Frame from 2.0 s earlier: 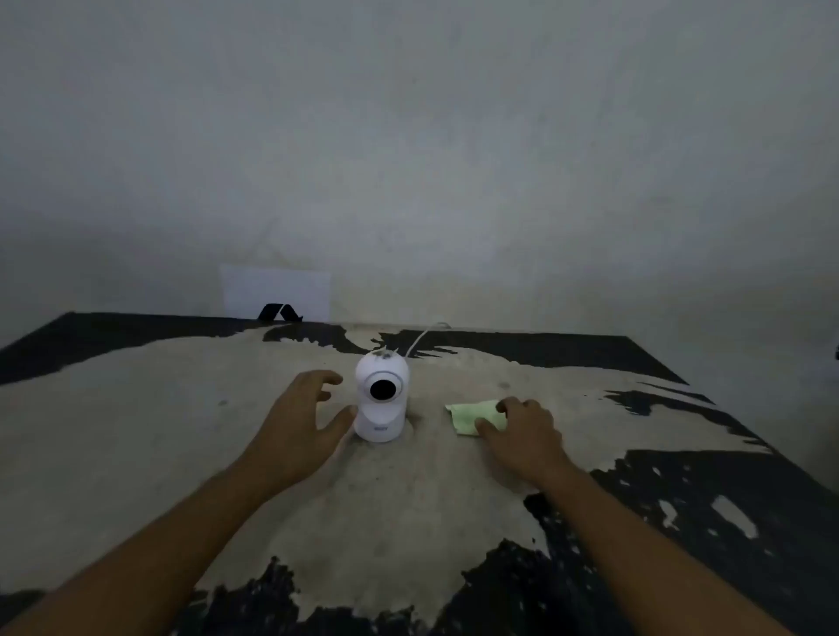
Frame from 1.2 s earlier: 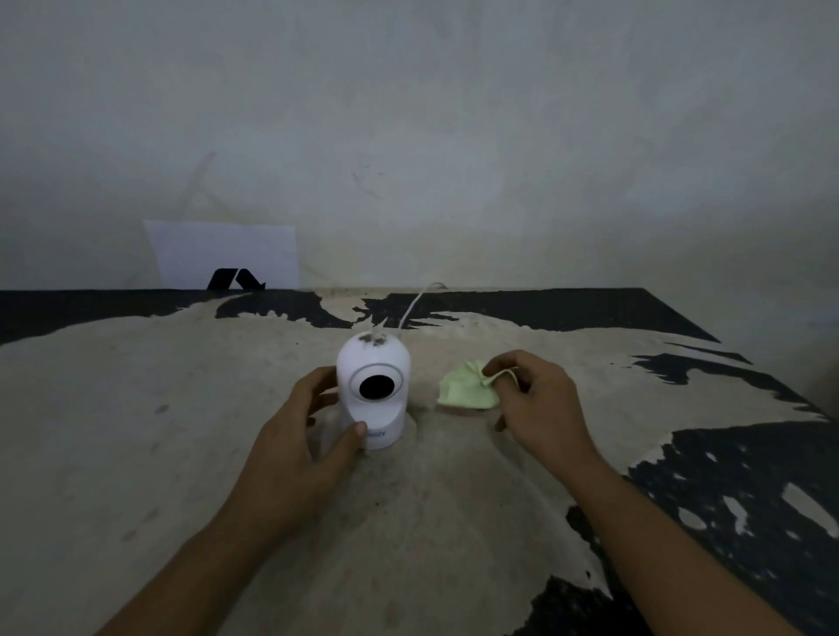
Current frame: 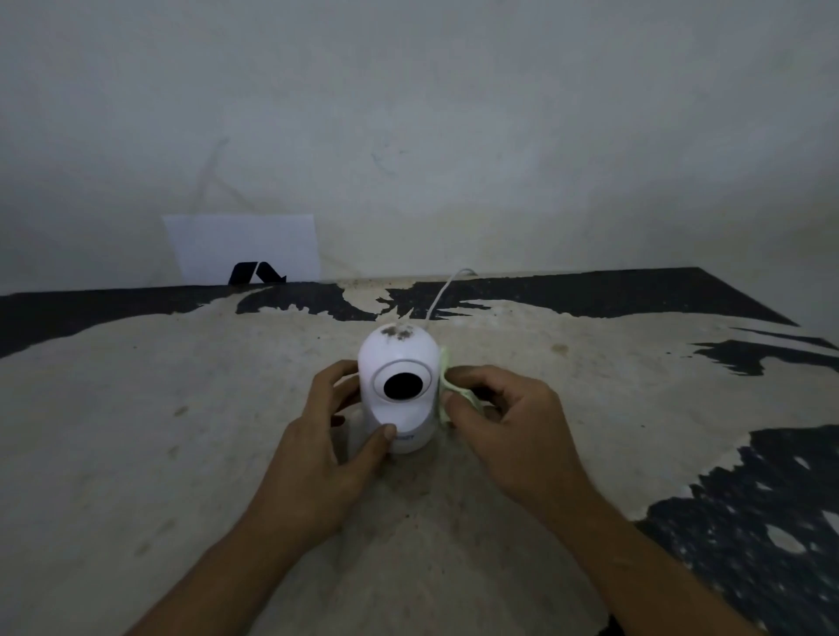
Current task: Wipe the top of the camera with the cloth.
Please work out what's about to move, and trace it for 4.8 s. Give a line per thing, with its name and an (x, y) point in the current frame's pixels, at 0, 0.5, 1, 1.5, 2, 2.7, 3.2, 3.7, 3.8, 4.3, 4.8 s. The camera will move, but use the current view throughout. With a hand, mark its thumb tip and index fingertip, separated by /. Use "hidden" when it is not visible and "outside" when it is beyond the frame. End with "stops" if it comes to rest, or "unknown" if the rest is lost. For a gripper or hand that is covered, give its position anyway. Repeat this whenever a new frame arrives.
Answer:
light green cloth: (452, 389) (450, 370) (418, 349) (417, 337) (439, 348) (418, 335) (429, 348) (408, 357) (421, 350) (430, 347) (403, 358)
right hand: (452, 397)/(445, 376) (450, 380)/(443, 338) (434, 393)/(435, 339) (443, 372)/(435, 330) (442, 362)/(440, 329) (442, 365)/(438, 329) (446, 362)/(441, 325) (430, 383)/(420, 347) (434, 378)/(427, 345) (451, 367)/(443, 336) (405, 392)/(400, 362)

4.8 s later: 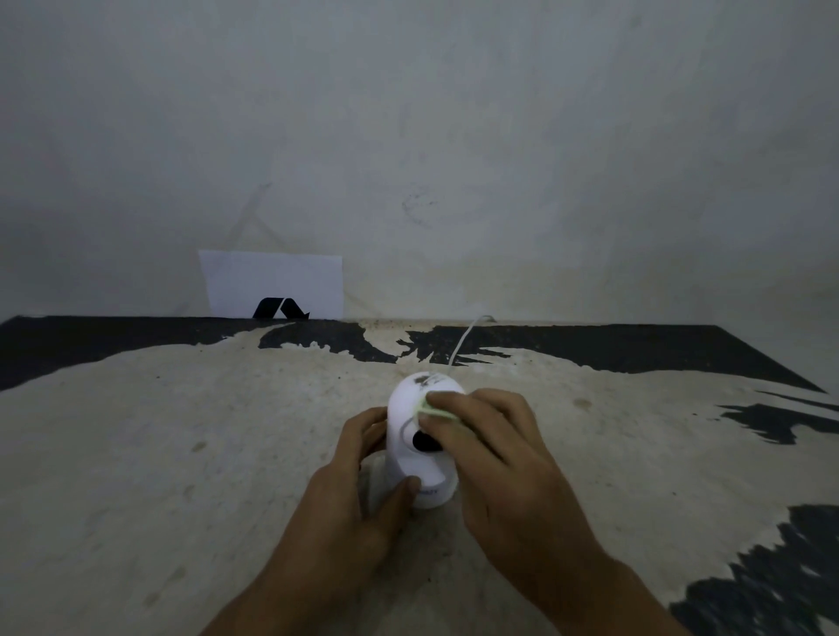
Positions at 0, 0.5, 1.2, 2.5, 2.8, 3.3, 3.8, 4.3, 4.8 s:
light green cloth: (434, 409) (450, 403) hidden (485, 422) (472, 411) (462, 401) (465, 390) (463, 390) (453, 378)
right hand: (438, 446)/(430, 412) (470, 427)/(447, 393) (486, 420)/(480, 382) (476, 442)/(464, 416) (477, 430)/(458, 393) (479, 416)/(469, 382) (477, 408)/(468, 382) (456, 415)/(456, 381) (473, 392)/(450, 373)

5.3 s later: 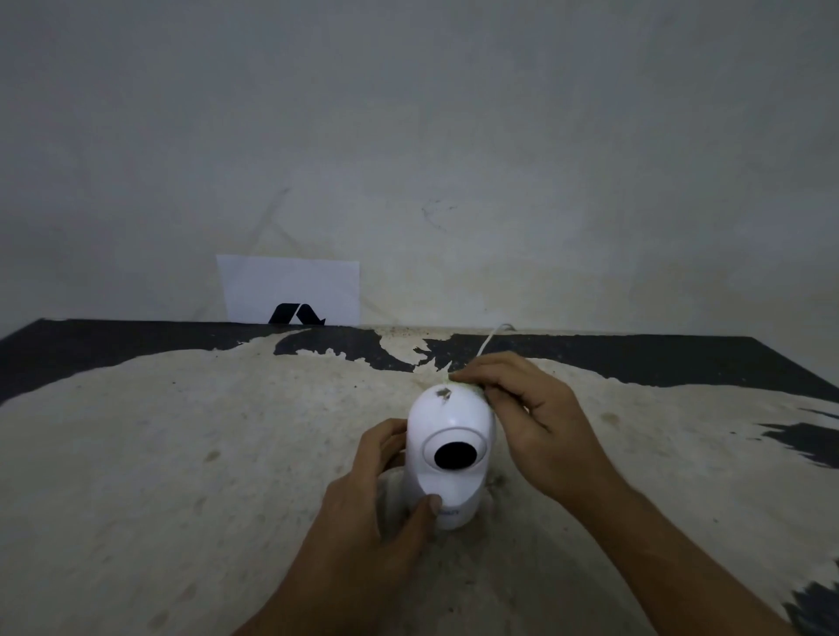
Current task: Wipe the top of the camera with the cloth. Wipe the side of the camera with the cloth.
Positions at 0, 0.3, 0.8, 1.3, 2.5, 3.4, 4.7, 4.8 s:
light green cloth: (480, 390) (482, 390) (505, 399) (502, 422) (418, 436) (426, 403) (431, 394) (440, 390)
left hand: (452, 501)/(420, 428) (452, 500)/(422, 430) (452, 502)/(420, 424) (451, 509)/(423, 425) (408, 443)/(412, 408) (444, 402)/(443, 383) (438, 375)/(444, 368) (447, 372)/(454, 362)
right hand: (489, 390)/(454, 384) (502, 381)/(467, 374) (509, 398)/(494, 376) (511, 427)/(503, 407) (487, 443)/(471, 424) (458, 469)/(476, 395) (488, 449)/(481, 394) (487, 449)/(479, 394)

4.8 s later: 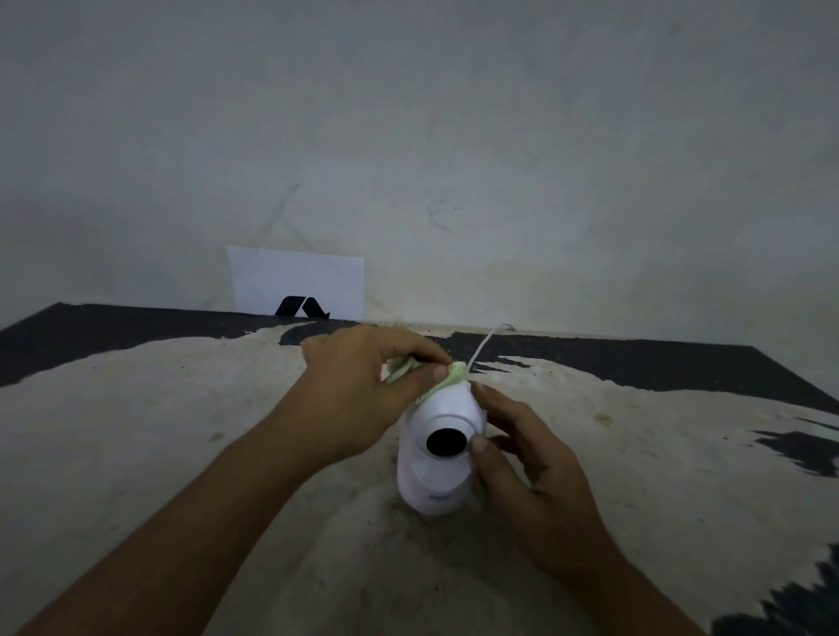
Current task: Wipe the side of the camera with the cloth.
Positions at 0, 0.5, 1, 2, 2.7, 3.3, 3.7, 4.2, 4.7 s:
light green cloth: (434, 379) (412, 391) (425, 416) (431, 436) (436, 465) (415, 453) (384, 420) (390, 400) (380, 425)
left hand: (441, 362)/(448, 354) (412, 384)/(416, 373) (432, 420)/(425, 403) (438, 437)/(435, 415) (434, 458)/(430, 438) (414, 445)/(411, 427) (375, 406)/(379, 388) (393, 383)/(398, 368) (390, 405)/(408, 398)

